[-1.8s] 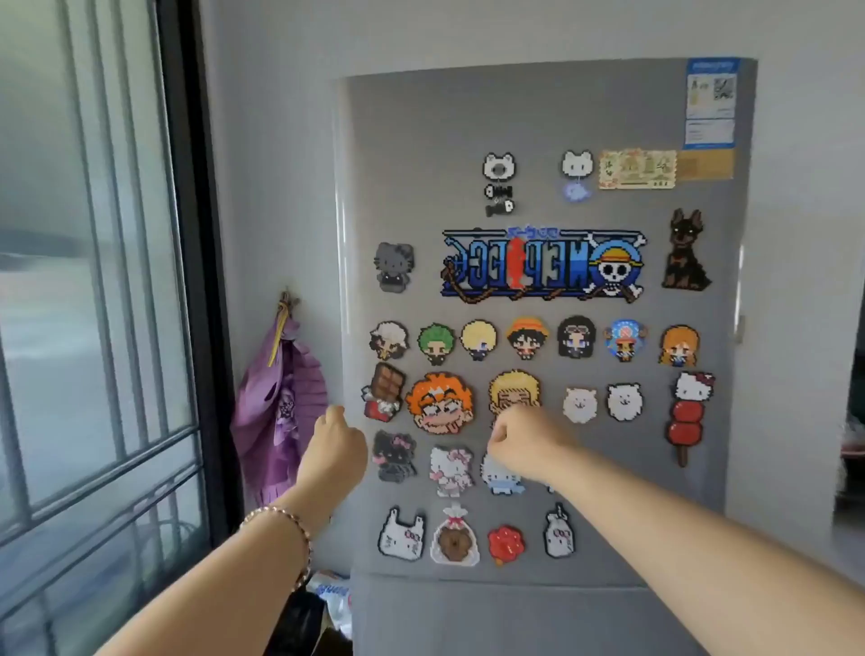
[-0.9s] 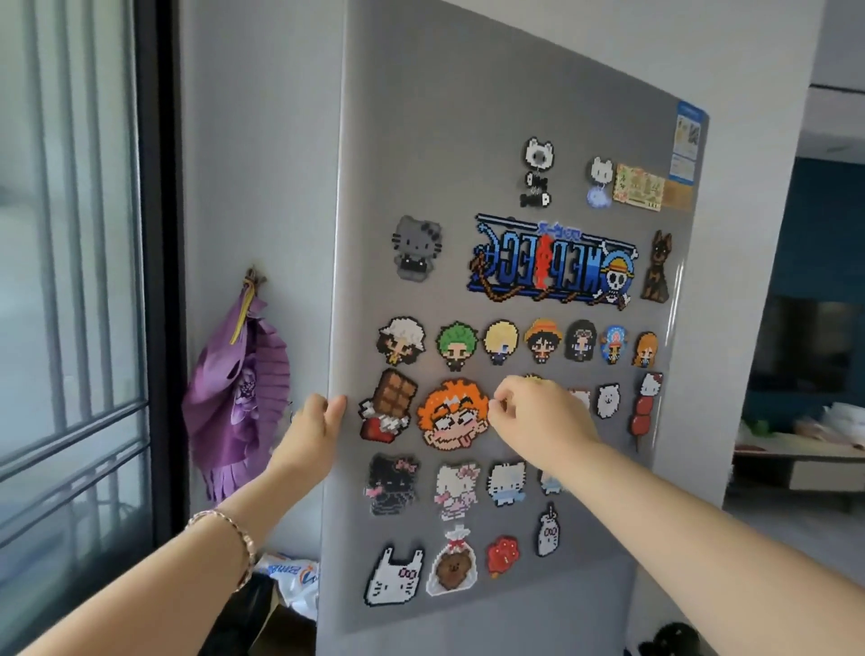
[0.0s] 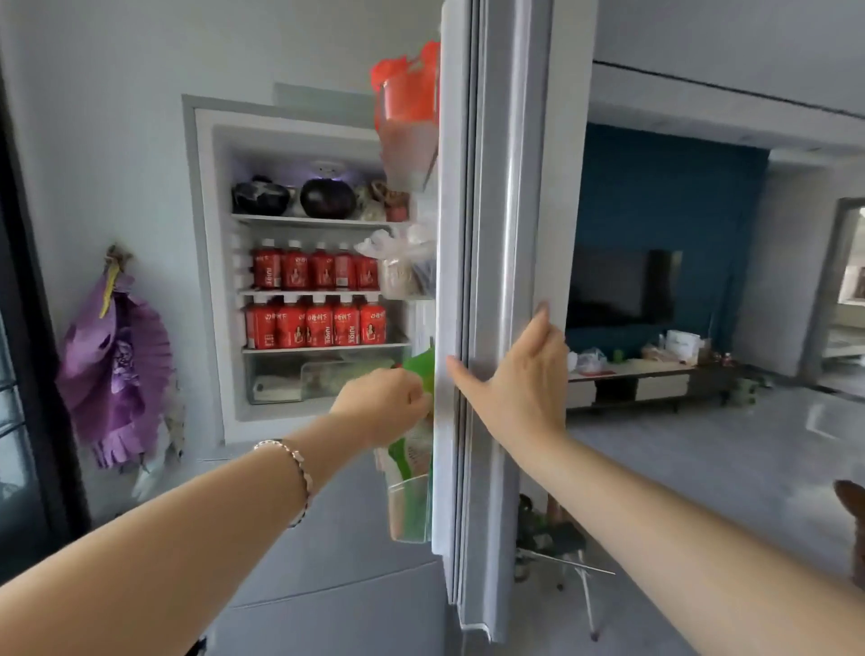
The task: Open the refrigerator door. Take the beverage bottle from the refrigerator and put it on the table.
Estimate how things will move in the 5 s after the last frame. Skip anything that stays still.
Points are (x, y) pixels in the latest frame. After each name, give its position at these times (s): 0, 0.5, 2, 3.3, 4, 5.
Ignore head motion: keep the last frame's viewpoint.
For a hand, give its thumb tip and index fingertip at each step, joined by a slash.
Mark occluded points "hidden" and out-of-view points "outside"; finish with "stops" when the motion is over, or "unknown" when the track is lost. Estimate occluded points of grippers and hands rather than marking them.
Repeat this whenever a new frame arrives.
gray refrigerator door with magnets: (466, 304) (543, 291) hidden hidden hidden hidden
red juice bottle with white cap: (268, 266) (268, 266) (279, 254) (298, 263) (302, 265) (274, 264)
red juice bottle with white cap: (296, 266) (296, 266) (296, 266) (323, 261) (327, 262) (307, 252)
red juice bottle with white cap: (366, 271) (366, 271) (366, 271) (366, 271) (370, 270) (350, 262)
left hand: (425, 388)/(407, 414) (471, 382)/(465, 402) (299, 264)/(288, 248) (332, 253)/(324, 242) (335, 251)/(319, 243) (317, 238)/(298, 237)
right hand: (446, 356)/(543, 295) (626, 349)/(708, 323) (330, 280)/(334, 273) (317, 280)/(326, 234) (356, 258)/(368, 232) (335, 270)/(347, 241)

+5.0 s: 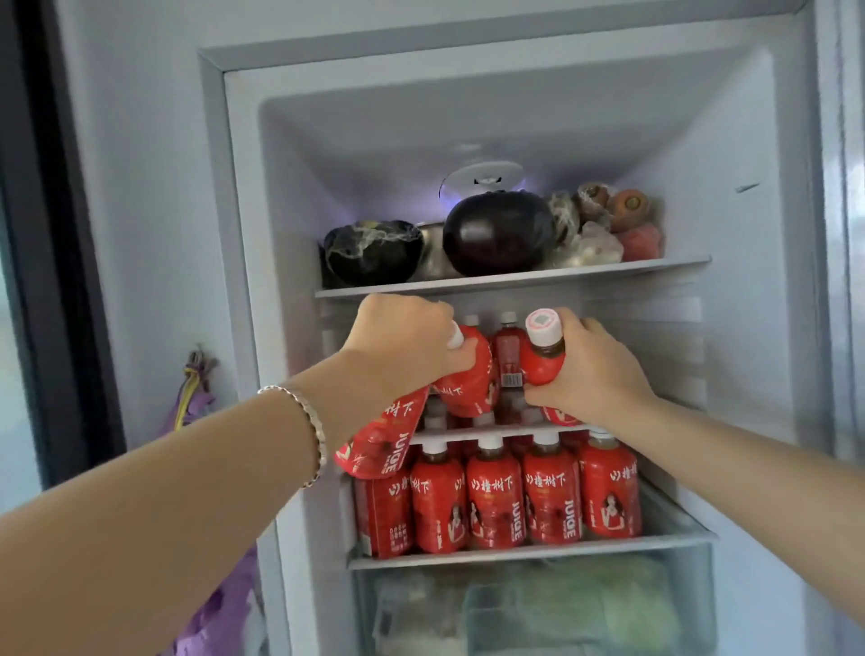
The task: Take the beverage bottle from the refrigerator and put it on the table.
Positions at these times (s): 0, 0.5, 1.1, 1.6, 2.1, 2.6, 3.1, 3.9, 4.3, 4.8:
red juice bottle with white cap: (466, 372) outside hidden hidden hidden hidden hidden hidden hidden hidden
red juice bottle with white cap: (549, 368) outside hidden hidden hidden hidden hidden hidden hidden hidden
left hand: (477, 326)/(434, 330) outside unknown
right hand: (519, 392)/(536, 321) outside/(235, 644) unknown

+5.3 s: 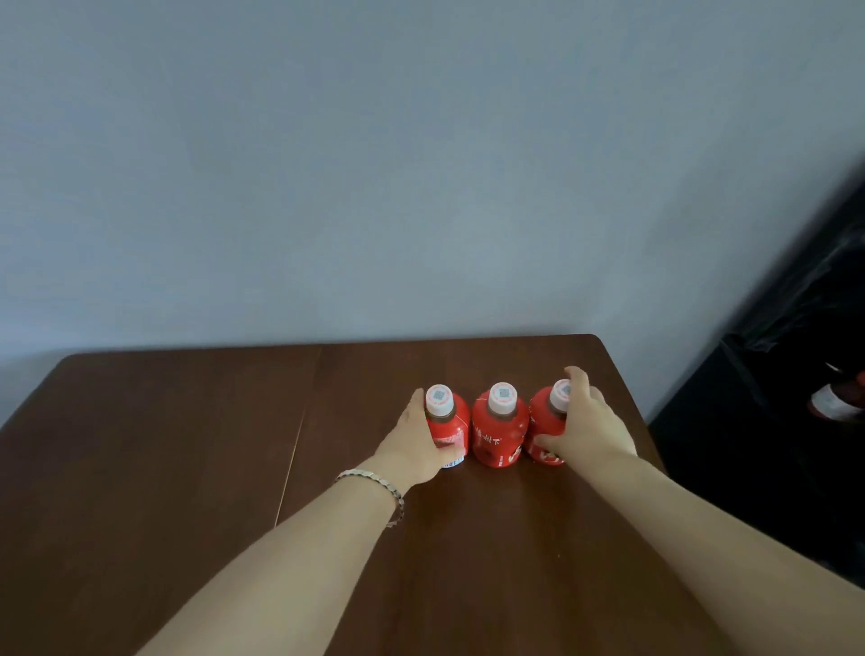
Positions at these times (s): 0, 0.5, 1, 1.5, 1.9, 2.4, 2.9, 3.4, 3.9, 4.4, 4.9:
left hand: (467, 455)/(425, 392) (457, 560)/(421, 551) unknown
right hand: (535, 442)/(567, 366) (583, 579)/(589, 540) unknown

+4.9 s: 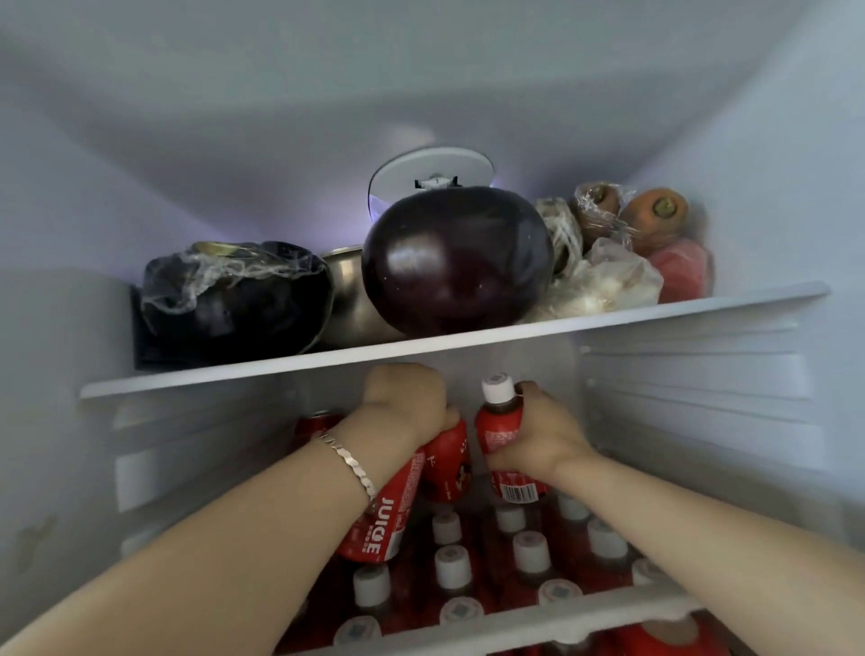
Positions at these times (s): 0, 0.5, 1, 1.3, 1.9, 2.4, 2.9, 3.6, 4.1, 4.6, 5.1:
red juice bottle with white cap: (383, 507) outside hidden hidden hidden hidden hidden hidden hidden hidden hidden
red juice bottle with white cap: (445, 457) (507, 569) hidden hidden hidden hidden hidden hidden hidden hidden hidden
red juice bottle with white cap: (510, 444) (569, 476) hidden hidden hidden hidden hidden hidden hidden hidden hidden
left hand: (458, 397)/(426, 386) (495, 408)/(427, 409) unknown
right hand: (482, 461)/(504, 408) (543, 533)/(527, 402) unknown

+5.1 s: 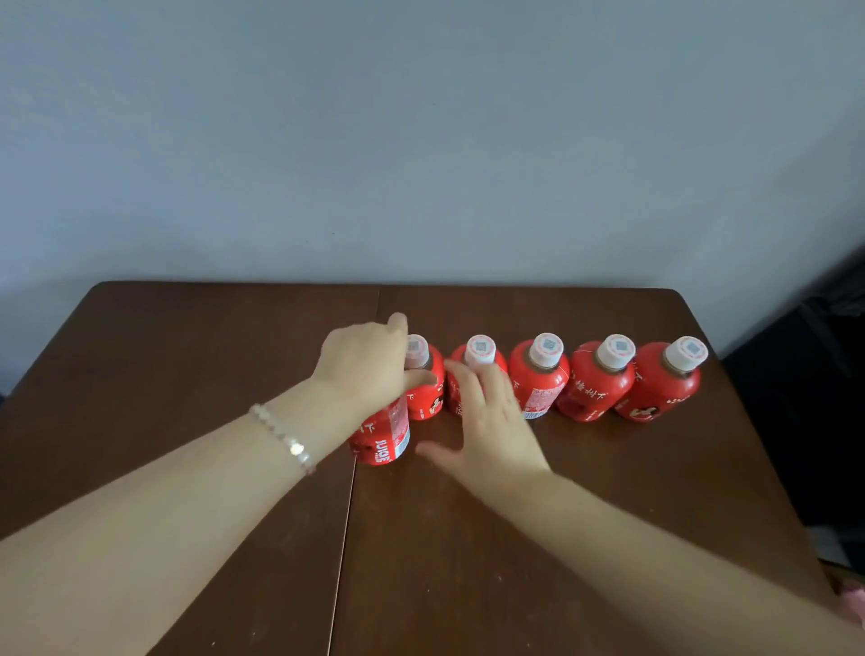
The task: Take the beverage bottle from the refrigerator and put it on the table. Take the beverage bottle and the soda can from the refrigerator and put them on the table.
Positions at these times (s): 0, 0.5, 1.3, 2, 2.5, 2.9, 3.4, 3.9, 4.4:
red juice bottle with white cap: (381, 426) (426, 445) (413, 442) (313, 572) hidden hidden hidden hidden hidden
red juice bottle with white cap: (423, 377) (417, 376) (418, 374) (411, 522) hidden hidden hidden hidden hidden
left hand: (440, 363)/(397, 336) (391, 355)/(374, 340) (423, 347)/(398, 340) outside/(538, 654) unknown
right hand: (418, 451)/(441, 359) (392, 469)/(439, 403) (412, 481)/(464, 408) outside unknown

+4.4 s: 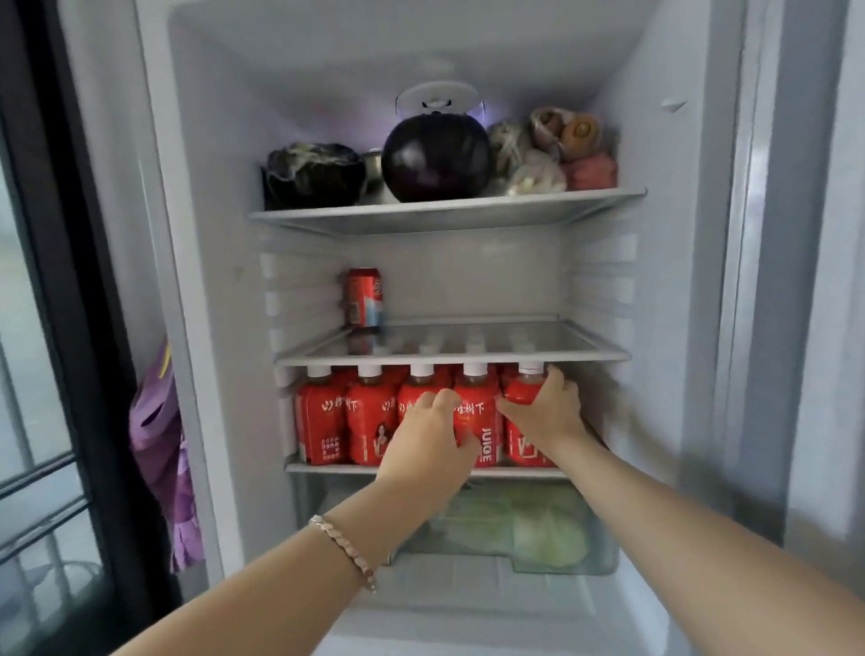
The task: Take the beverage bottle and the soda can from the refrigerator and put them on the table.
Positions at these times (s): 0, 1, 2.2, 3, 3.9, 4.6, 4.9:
red juice bottle with white cap: (477, 417) (495, 403) (482, 432) (272, 467) (249, 369) (248, 380) (235, 393)
red juice bottle with white cap: (530, 417) (555, 414) (550, 412) (364, 429) (332, 351) (331, 349) (316, 349)
red soda can: (365, 298) (365, 298) (365, 298) (365, 298) (365, 298) (359, 280) (368, 296)
left hand: (470, 420)/(462, 383) (514, 397)/(483, 366) (489, 374)/(489, 358) (373, 366)/(355, 373) (342, 291)/(307, 300) (341, 290)/(302, 300) (326, 290)/(286, 299)
right hand: (500, 399)/(546, 371) (527, 401)/(573, 392) (518, 427)/(552, 374) (339, 441)/(336, 350) (362, 295)/(379, 261) (340, 299)/(355, 253) (339, 301)/(345, 260)

